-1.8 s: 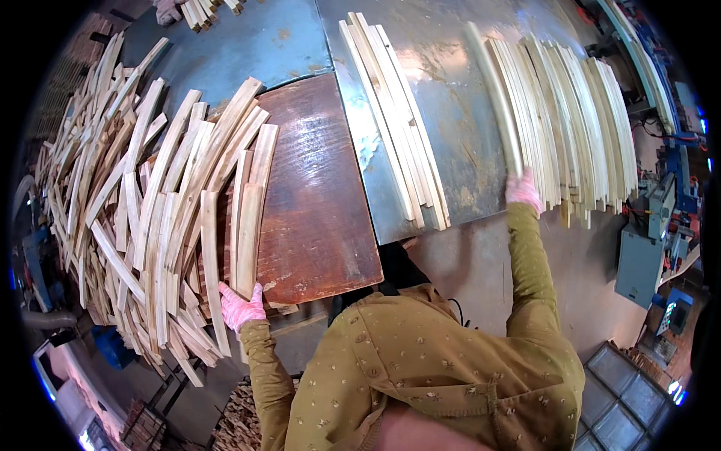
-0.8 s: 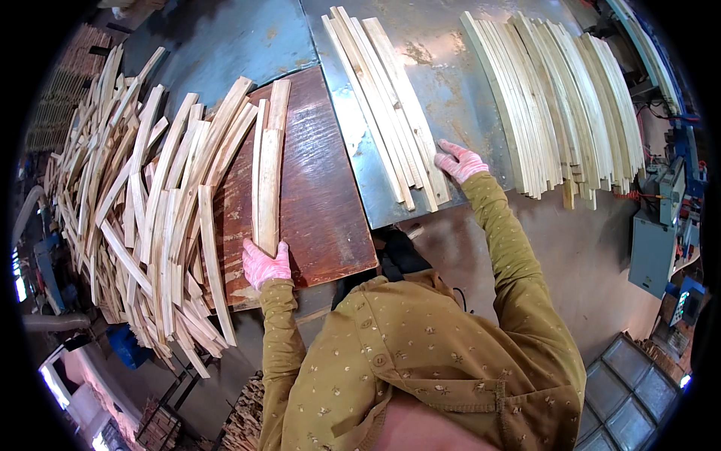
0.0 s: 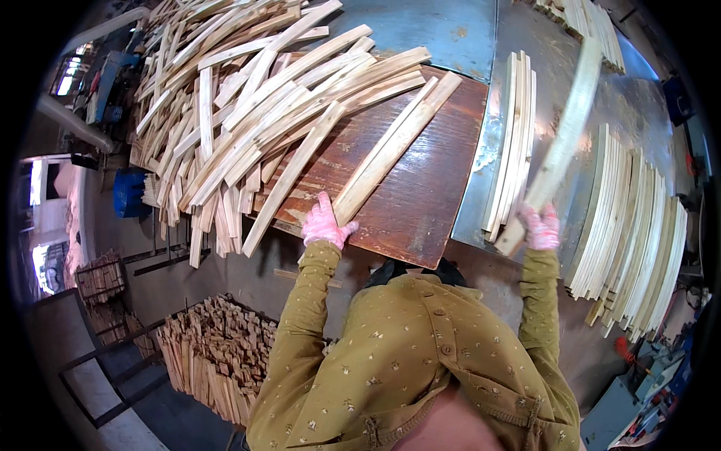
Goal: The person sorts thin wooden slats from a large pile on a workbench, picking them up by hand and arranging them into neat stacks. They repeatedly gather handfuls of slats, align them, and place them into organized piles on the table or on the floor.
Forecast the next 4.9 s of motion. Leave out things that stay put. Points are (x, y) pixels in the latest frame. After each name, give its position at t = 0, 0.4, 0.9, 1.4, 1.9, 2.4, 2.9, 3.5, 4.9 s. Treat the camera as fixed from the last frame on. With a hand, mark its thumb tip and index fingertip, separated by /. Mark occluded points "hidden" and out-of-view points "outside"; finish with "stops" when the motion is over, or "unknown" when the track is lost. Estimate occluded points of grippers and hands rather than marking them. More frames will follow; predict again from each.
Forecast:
bundle of wooden slats: (394, 144) (381, 172) (376, 183) (382, 180) (398, 190) (379, 193) (381, 182) (379, 179) (366, 184)
pale wooden slat with small knots: (560, 152) (454, 150) stops
light wooden slat: (291, 175) (291, 175) (291, 175) (291, 175) (320, 195) (370, 212) (368, 207) (365, 207) hidden
light wooden slat: hidden hidden hidden hidden (257, 147) (271, 137) (379, 159) (373, 163) hidden
light wooden slat: hidden hidden hidden hidden hidden hidden (293, 116) (307, 142) hidden
light wooden slat: hidden hidden hidden hidden hidden hidden hidden (248, 146) (268, 139)
left hand: (356, 226)/(322, 195) (349, 221)/(379, 227) (349, 257)/(356, 241) (386, 235)/(368, 203) (323, 216)/(315, 202) (288, 139)/(267, 115) (301, 198)/(281, 173) (275, 188)/(268, 176) (270, 160)/(256, 129)
right hand: (523, 206)/(528, 196) (433, 196)/(462, 177) (385, 188)/(388, 182) (371, 197)/(382, 190) (381, 203)/(392, 199) (365, 211)/(380, 196) (355, 201)/(391, 192) (356, 203)/(382, 191) (373, 206)/(386, 199)

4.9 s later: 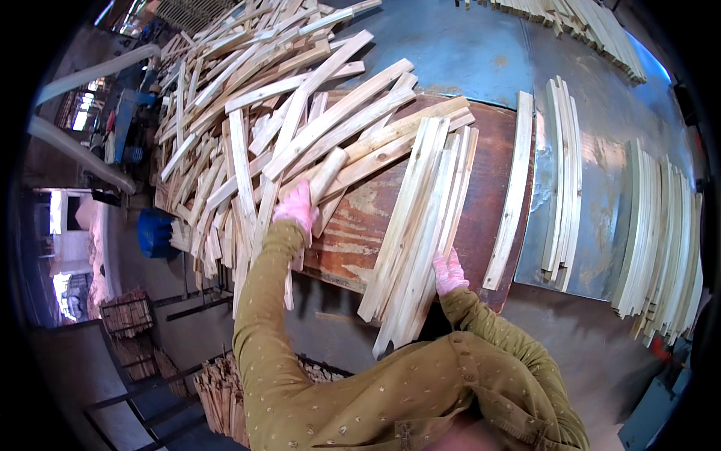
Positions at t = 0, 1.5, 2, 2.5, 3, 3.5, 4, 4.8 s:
bundle of wooden slats: (422, 231) (427, 213) (421, 222) (308, 295) outside outside stops
tan wooden slat: (340, 319) (340, 319) (340, 319) (340, 319) (340, 319) (340, 319) (340, 319) (357, 332)
thin pale wooden slat: hidden hidden hidden (429, 330) (429, 330) (429, 330) (429, 330) (421, 294)
left hand: (320, 212)/(300, 179) (424, 196)/(390, 180) (428, 258)/(413, 243) (352, 329)/(329, 326) outside outside (381, 384)/(383, 380) (384, 334)/(385, 332)
right hand: (434, 255)/(443, 245) (421, 169)/(435, 148) (424, 262)/(438, 221) (359, 325)/(347, 277) outside outside (418, 341)/(422, 323) (422, 307)/(422, 300)

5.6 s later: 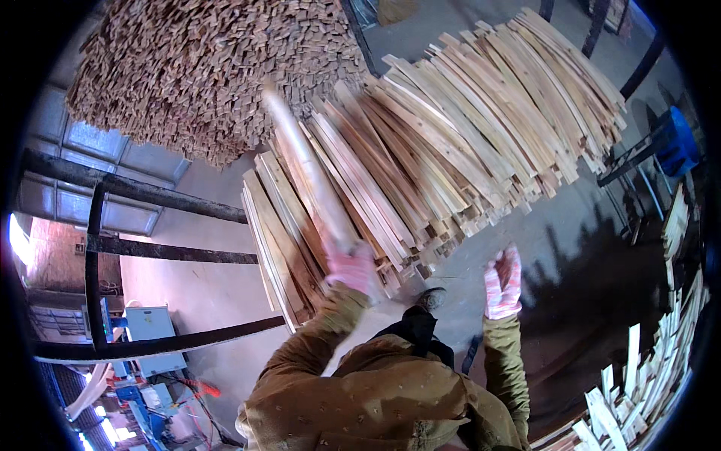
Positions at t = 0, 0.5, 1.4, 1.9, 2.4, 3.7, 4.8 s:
pinkish wooden slat: hidden hidden hidden (616, 449) (622, 436) outside hidden
long pale wooden slat: hidden (611, 435) outside outside (624, 441) stops
left hand: (358, 234)/(335, 229) (551, 257)/(553, 244) outside outside (599, 450)/outside outside (581, 443)/(595, 446)
right hand: (487, 274)/(513, 250) (540, 393)/(553, 393) outside outside outside outside outside

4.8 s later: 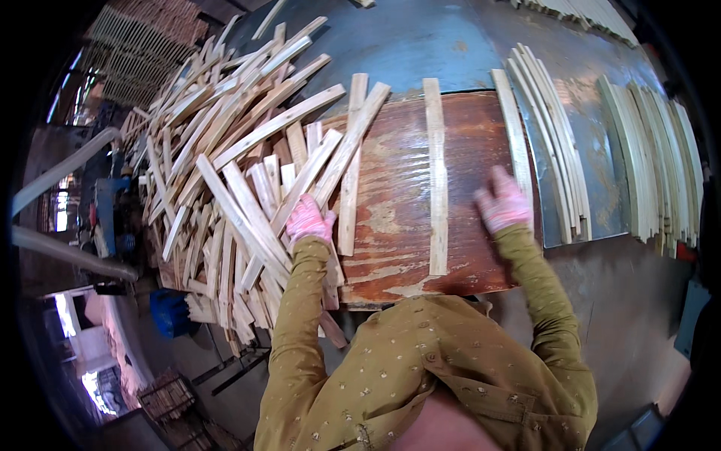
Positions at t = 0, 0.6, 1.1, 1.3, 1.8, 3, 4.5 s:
flat pale wooden slat: (437, 175) (424, 184) hidden hidden hidden hidden hidden
long pale wooden slat: (248, 231) (248, 231) (248, 231) (244, 235) (346, 204) hidden hidden
light wooden slat: (340, 161) (418, 179) hidden hidden hidden hidden hidden
large bundle of wooden slats: hidden hidden (422, 189) (424, 192) (417, 194) (355, 216) (357, 251)
left hand: (329, 214)/(303, 196) (417, 235)/(409, 211) (420, 254)/(406, 227) (295, 238)/(252, 238) (368, 215)/(340, 186) (288, 249)/(268, 252) (350, 174)/(312, 154)
right hand: (477, 197)/(498, 165) (422, 216)/(420, 208) (421, 212)/(422, 201) (421, 219)/(420, 210) (412, 210)/(410, 206) (353, 235)/(376, 207) (376, 244)/(407, 213)

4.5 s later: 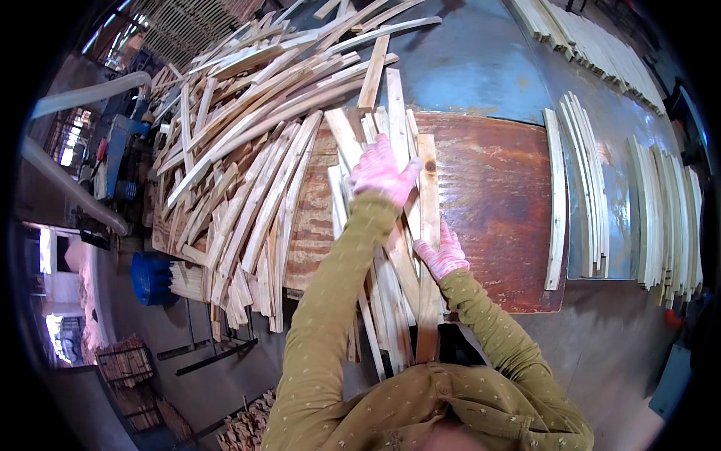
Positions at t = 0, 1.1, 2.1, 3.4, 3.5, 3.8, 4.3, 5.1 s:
pale wooden slat with small knots: (558, 197) (558, 197) (537, 182) (536, 203) stops
large bundle of wooden slats: (394, 248) (399, 236) (385, 239) (384, 282) (379, 293) (398, 315) (394, 296) (401, 305)
narrow pale wooden slat: hidden (526, 183) (527, 188) (532, 201) stops
left hand: (410, 166)/(377, 136) (355, 266)/(350, 249) (350, 287)/(324, 285) (353, 294)/(363, 287) (351, 303)/(374, 295) (366, 340)/(381, 329) (356, 285)/(367, 277) (373, 336)/(394, 325)
right hand: (414, 246)/(446, 223) (511, 233)/(523, 235) (512, 252)/(546, 228) (429, 291)/(435, 264) (419, 310)/(431, 274) (448, 328)/(441, 310) (451, 318)/(434, 307) (442, 325)/(439, 300)

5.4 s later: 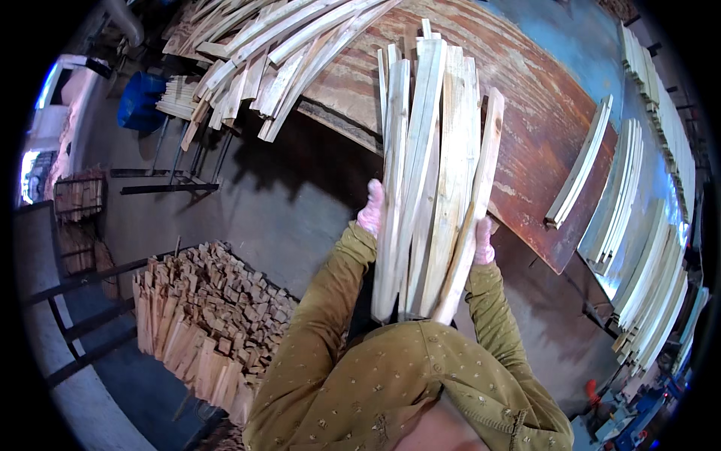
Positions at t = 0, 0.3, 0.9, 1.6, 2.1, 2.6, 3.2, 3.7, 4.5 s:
large bundle of wooden slats: (434, 186) (432, 198) (241, 387) (261, 429) (211, 400) hidden hidden hidden hidden
tan wooden slat: hidden hidden hidden hidden hidden (203, 57) (225, 80) (187, 33) hidden
knotty wooden slat: hidden hidden hidden hidden hidden (254, 8) (251, 19) (407, 26) hidden
loose bunch of wooden slats: hidden hidden hidden hidden hidden (307, 68) (307, 68) (307, 68) (321, 76)
left hand: (373, 191)/(413, 201) (392, 233)/(400, 225) (279, 414)/(270, 388) (280, 407)/(283, 431) (239, 403)/(236, 410) (165, 179)/(159, 173) (224, 66)/(210, 73) (181, 72)/(190, 73) (254, 65)/(253, 65)
right hand: (476, 227)/(463, 214) (464, 239)/(465, 223) (284, 361)/(258, 343) (256, 405)/(235, 397) (230, 398)/(215, 396) (346, 62)/(374, 56) (291, 11)/outside (348, 93)/(382, 98) (355, 76)/(406, 79)

